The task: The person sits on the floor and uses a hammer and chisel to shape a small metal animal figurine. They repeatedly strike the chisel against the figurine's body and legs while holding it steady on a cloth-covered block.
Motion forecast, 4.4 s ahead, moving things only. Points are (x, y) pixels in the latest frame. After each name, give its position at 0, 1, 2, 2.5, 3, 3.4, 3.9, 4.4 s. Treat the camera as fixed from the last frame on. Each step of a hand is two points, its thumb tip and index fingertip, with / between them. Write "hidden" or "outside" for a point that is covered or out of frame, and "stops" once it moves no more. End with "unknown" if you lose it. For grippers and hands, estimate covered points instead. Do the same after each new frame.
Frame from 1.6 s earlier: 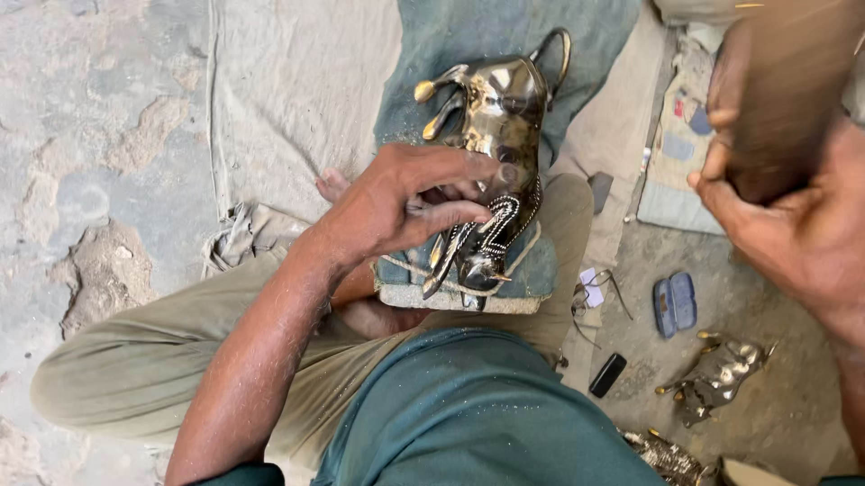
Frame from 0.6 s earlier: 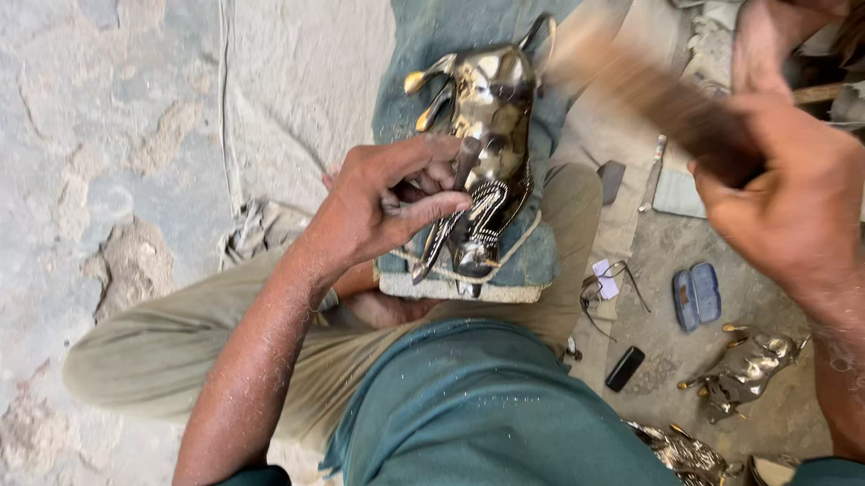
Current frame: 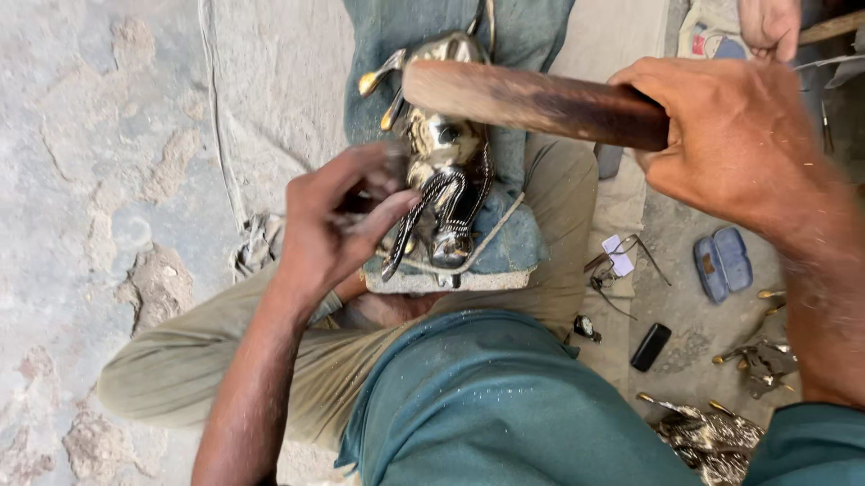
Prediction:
brass bull figurine: (446, 146) (472, 149) (630, 156) (529, 166) (518, 185) (559, 175) (553, 170) (546, 186)
small steel chisel: (397, 165) (453, 143) (556, 172) (476, 157) (417, 147) (505, 232) hidden hidden
thin beige rope: (466, 265) (466, 265) (466, 265) (466, 265) (447, 237) (465, 233) (468, 235) (475, 294)
left hand: (411, 202)/(395, 152) (516, 149)/(431, 117) (612, 242)/(588, 98) (512, 123)/(540, 120) (437, 146)/(435, 132) (489, 247)/(508, 223) (539, 328)/(520, 242) (538, 342)/(500, 241)
right hand: (654, 134)/(631, 100) (578, 151)/(532, 142) (627, 224)/(609, 140) (545, 245)/(553, 177) (520, 249)/(530, 201) (556, 197)/(551, 168) (534, 262)/(537, 224) (526, 334)/(532, 320)

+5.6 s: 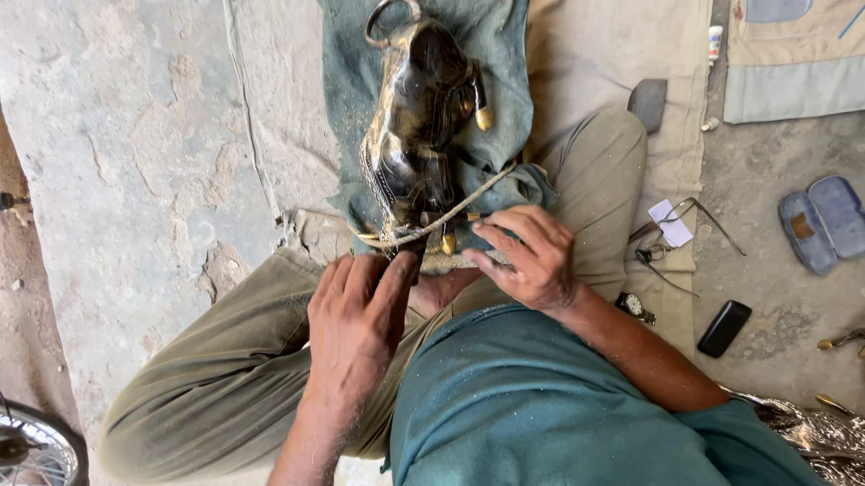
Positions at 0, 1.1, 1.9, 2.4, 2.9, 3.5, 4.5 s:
small steel chisel: (416, 252) (427, 262) (431, 287) (376, 259) (330, 211) (453, 133) (470, 124)
wooden mallet stick: hidden hidden hidden hidden hidden (649, 115) (582, 107)
thin beige rope: (446, 217) (444, 217) (494, 247) (479, 243) stops
left hand: (403, 285)/(408, 247) (416, 264)/(410, 240) (433, 261)/(416, 257) (369, 241)/(366, 253) (350, 208)/(357, 210) (459, 166)/(457, 135) (465, 145)/(474, 109)
right hand: (476, 245)/(486, 224) (473, 223)/(472, 190) (541, 221)/(554, 212) (531, 183)/(530, 171) (530, 140)/(514, 121) (641, 107)/(642, 56) (603, 140)/(607, 112)

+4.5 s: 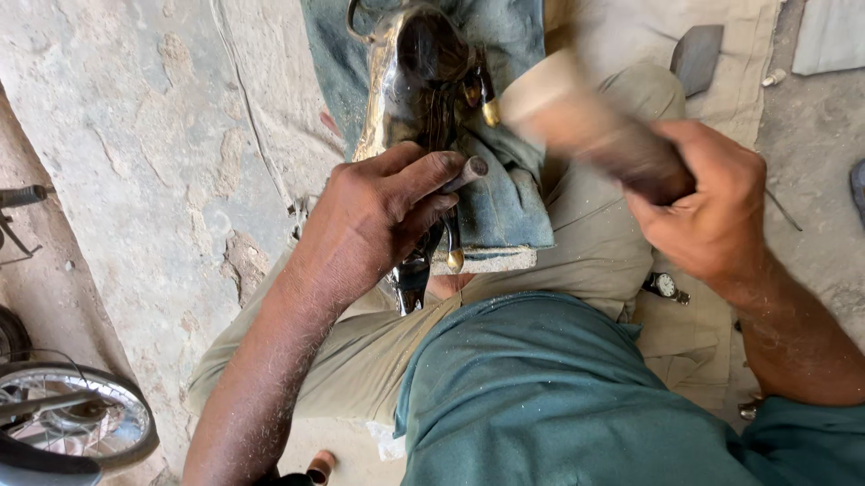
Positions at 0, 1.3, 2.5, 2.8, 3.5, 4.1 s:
small steel chisel: (457, 180) (454, 170) (431, 168) stops
wooden mallet stick: (601, 135) (575, 135) (594, 68) (644, 52) (667, 63) (540, 91)
left hand: (452, 204)/(460, 163) (453, 199)/(455, 158) (429, 202)/(426, 158) (431, 201)/(426, 144) (428, 200)/(421, 160) (427, 203)/(424, 155)
right hand: (626, 175)/(633, 145) (635, 156)/(631, 112) (615, 127)/(611, 83) (587, 117)/(595, 76) (589, 136)/(597, 84) (612, 135)/(599, 94)

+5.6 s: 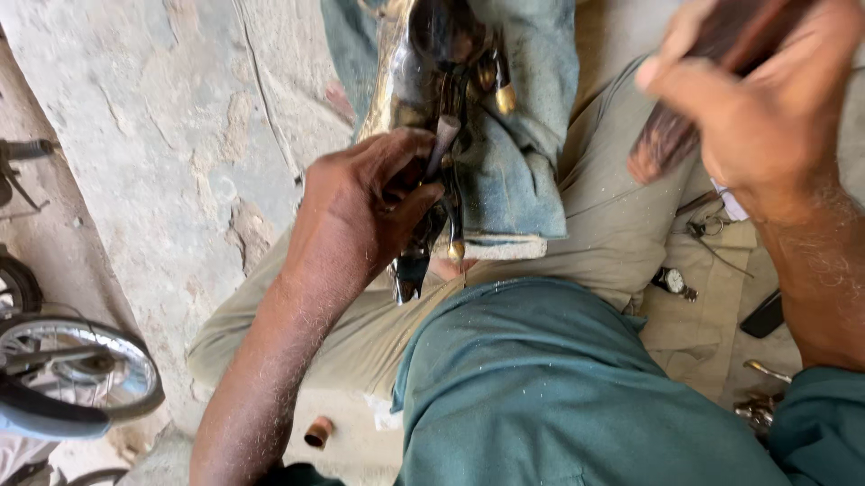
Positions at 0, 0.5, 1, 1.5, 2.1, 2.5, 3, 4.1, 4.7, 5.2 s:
small steel chisel: (439, 149) (329, 191) (318, 172) (337, 157) (338, 160) (341, 163) (329, 158) (343, 146) (362, 155) (373, 146)
wooden mallet stick: (710, 68) (684, 69) outside outside (431, 35) (485, 52) outside outside (466, 49) outside
left hand: (439, 192)/(436, 145) (368, 210)/(342, 204) (351, 197)/(320, 152) (367, 184)/(342, 156) (368, 183)/(333, 145) (372, 196)/(344, 153) (367, 181)/(334, 158) (376, 169)/(346, 154) (388, 180)/(361, 141) (396, 177)/(375, 140)
right hand: (634, 124)/(633, 86) (625, 127)/(654, 52) (540, 33)/outside outside (567, 16)/outside (625, 38)/(546, 9) outside (579, 4)/outside (612, 45)/outside (586, 31)/outside

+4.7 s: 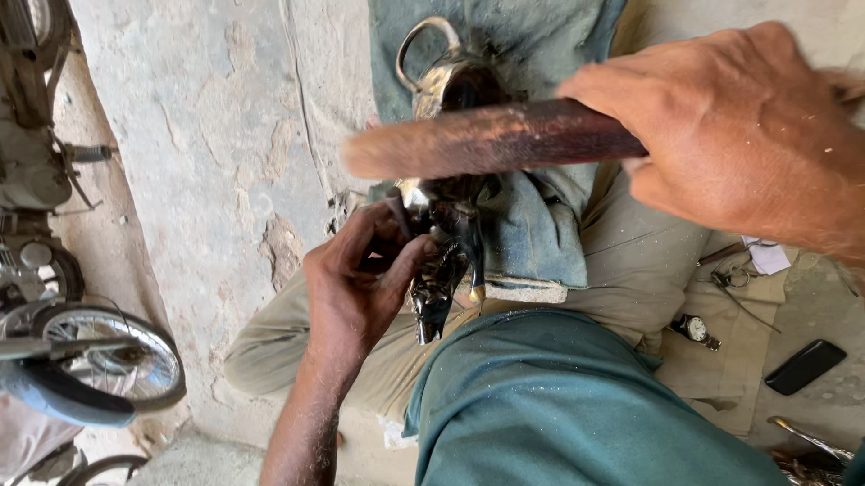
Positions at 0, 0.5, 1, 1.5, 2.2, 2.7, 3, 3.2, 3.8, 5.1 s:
small steel chisel: (403, 220) (413, 215) (414, 227) (409, 222) (412, 226) (420, 221) (425, 246) (425, 245) (507, 241) (510, 277)
wooden mallet stick: (503, 139) (617, 56) (512, 126) (641, 95) (661, 102) (576, 87) (578, 157) (661, 159) (701, 228) (711, 305)
left hand: (424, 244)/(403, 207) (432, 243)/(416, 209) (437, 246)/(417, 230) (435, 248)/(411, 216) (440, 247)/(412, 238) (443, 252)/(424, 226) (447, 270)/(431, 243) (444, 279)/(424, 258) (495, 270)/(509, 233) (499, 284)/(527, 270)
right hand: (636, 148)/(588, 104) (612, 142)/(594, 83) (626, 156)/(617, 102) (629, 154)/(628, 76) (627, 171)/(622, 119) (666, 159)/(663, 104) (685, 223)/(684, 183) (611, 249)/(631, 211) (614, 287)/(631, 273) (599, 301)/(623, 315)

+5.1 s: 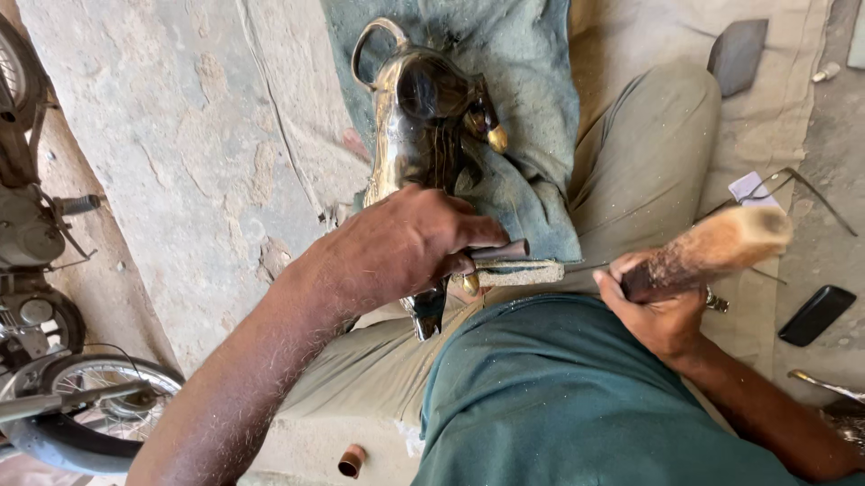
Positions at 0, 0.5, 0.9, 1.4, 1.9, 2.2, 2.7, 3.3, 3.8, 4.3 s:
small steel chisel: (495, 251) (483, 230) (475, 242) (472, 245) (464, 244) (457, 228) (461, 235) (394, 266) (386, 279) (360, 249)
wooden mallet stick: (703, 254) (652, 237) (594, 223) (580, 248) (572, 239) (593, 203) (640, 202) (641, 196) (669, 275) (625, 209)
left hand: (484, 260)/(511, 243) (469, 244)/(501, 226) (469, 259)/(498, 224) (456, 269)/(493, 233) (449, 270)/(474, 235) (447, 258)/(474, 217) (440, 269)/(478, 223) (385, 295)/(413, 248) (374, 302)/(398, 263) (373, 285)/(366, 248)
right hand: (592, 268)/(618, 278) (601, 270)/(621, 250) (598, 266)/(619, 254) (591, 272)/(612, 269) (594, 268)/(617, 265) (593, 253)/(617, 244) (596, 249)/(621, 253) (590, 280)/(611, 256) (583, 254)/(597, 270) (583, 269)/(599, 232)

